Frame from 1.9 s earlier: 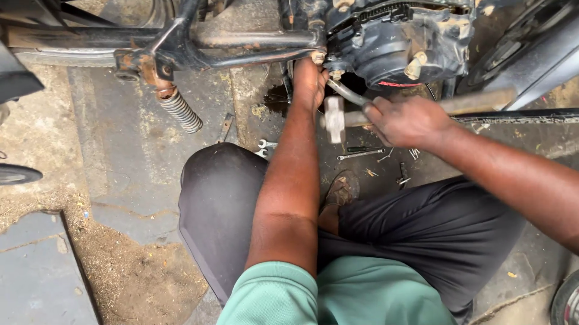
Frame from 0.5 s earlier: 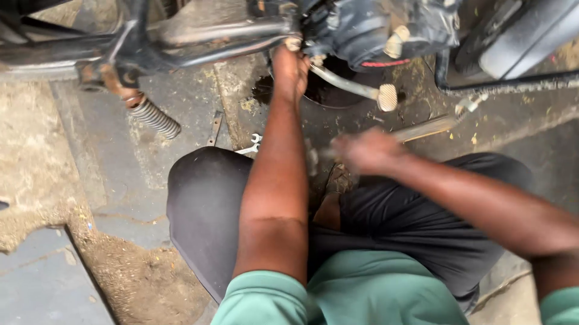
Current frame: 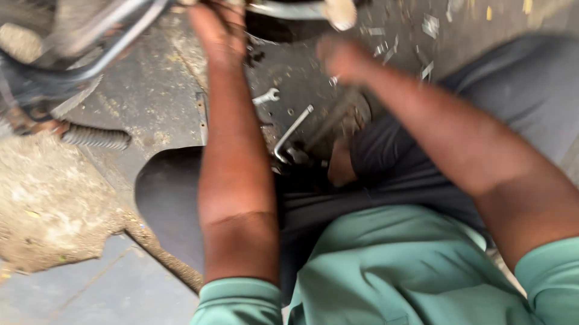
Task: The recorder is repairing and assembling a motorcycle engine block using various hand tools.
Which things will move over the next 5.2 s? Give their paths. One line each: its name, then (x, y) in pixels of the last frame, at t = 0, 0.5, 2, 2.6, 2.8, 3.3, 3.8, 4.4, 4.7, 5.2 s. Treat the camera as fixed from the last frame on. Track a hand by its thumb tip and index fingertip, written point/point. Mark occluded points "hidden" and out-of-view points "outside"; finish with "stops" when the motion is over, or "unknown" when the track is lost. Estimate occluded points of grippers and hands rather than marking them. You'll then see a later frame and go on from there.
right hand: (324, 61)/(324, 61) outside outside outside outside outside outside outside outside outside

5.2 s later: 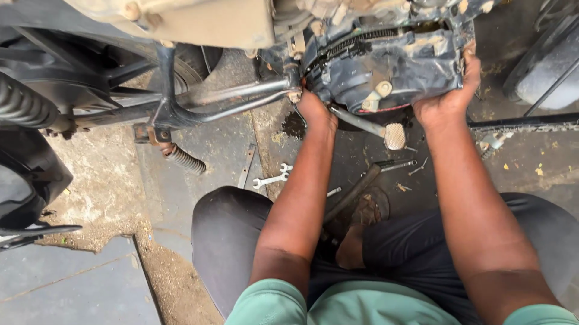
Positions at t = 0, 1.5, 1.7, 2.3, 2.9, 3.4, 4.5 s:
dark grey Honda clutch cover: (385, 72) (353, 96) (345, 77) (347, 42) (358, 66) (358, 86) (370, 70)
green T-handle wrench: hidden hidden hidden hidden (440, 150) (411, 118) (411, 118)
left hand: (304, 81)/(312, 73) (289, 79)/(292, 75) (275, 68)/(291, 62) (270, 53)/(280, 52) (264, 76)/(275, 65) (264, 84)/(277, 75) (273, 89)/(286, 79)
right hand: (472, 52)/(440, 38) (447, 180)/(438, 161) unknown

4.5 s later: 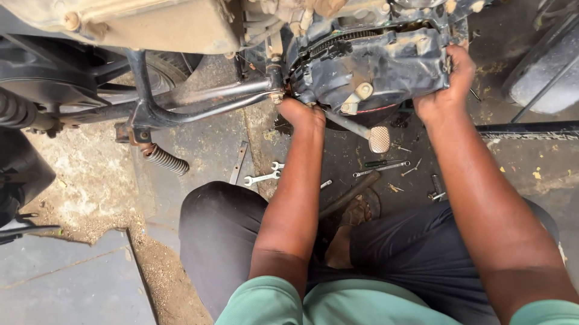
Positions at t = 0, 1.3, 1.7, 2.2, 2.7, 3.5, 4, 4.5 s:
wooden-handled hammer: (346, 197) (346, 197) (346, 197) hidden hidden (420, 173) (409, 142) (411, 140)
dark grey Honda clutch cover: (371, 72) (371, 85) (367, 74) (362, 89) (348, 91) stops
left hand: (275, 84)/(288, 75) (282, 94)/(294, 81) (281, 96)/(292, 83) (292, 91)/(298, 83) (297, 88)/(301, 83) (314, 80)/(322, 74) (319, 78)/(329, 75) (318, 77)/(328, 74)
right hand: (452, 44)/(437, 35) (459, 51)/(434, 40) (459, 49)/(431, 41) (471, 61)/(445, 49) (335, 216)/(335, 205) (389, 191)/(386, 161) (377, 159)/(378, 131) (377, 158)/(377, 128)

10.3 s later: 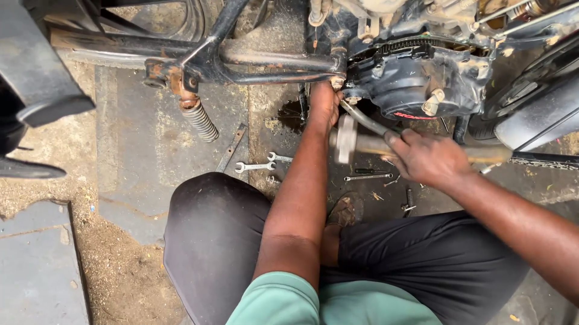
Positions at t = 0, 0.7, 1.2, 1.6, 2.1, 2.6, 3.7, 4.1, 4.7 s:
wooden-handled hammer: (418, 149) (374, 205) (351, 178) stops
dark grey Honda clutch cover: (418, 85) (418, 85) (418, 85) (410, 79) (403, 87) (395, 105) (390, 74) (386, 81) (386, 82)
left hand: (326, 74)/(335, 73) (321, 75)/(325, 73) (319, 66)/(325, 63) (312, 64)/(316, 68) (317, 71)/(320, 67) (283, 88)/(294, 91) (310, 46)/(318, 45) (304, 58)/(313, 57) (307, 54)/(314, 57)
right hand: (390, 154)/(391, 130) (355, 213)/(345, 196) (351, 120)/(351, 116) (330, 100)/(329, 96) (349, 139)/(348, 132) (362, 144)/(363, 137) (357, 104)/(363, 89) (357, 95)/(362, 82) (353, 95)/(356, 86)

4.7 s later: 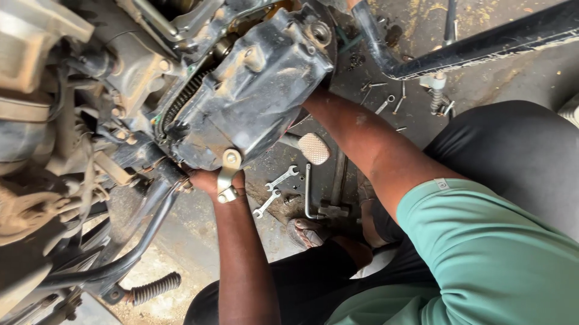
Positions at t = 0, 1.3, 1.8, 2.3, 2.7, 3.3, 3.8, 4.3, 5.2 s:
wooden-handled hammer: (338, 179) (338, 179) (338, 179) (338, 179) (338, 179) (283, 193) (269, 259) outside (173, 283)
dark grey Honda clutch cover: (249, 95) (213, 110) (182, 100) stops
left hand: (175, 156)/(190, 131) (150, 154)/(159, 122) (150, 124)/(163, 118) (128, 142)/(137, 143) (144, 155)/(153, 141) (144, 147)/(156, 130) (155, 134)/(159, 119) (169, 109)/(178, 103) (165, 108)/(181, 78)
right hand: (273, 78)/(269, 62) (368, 78)/(375, 67) unknown

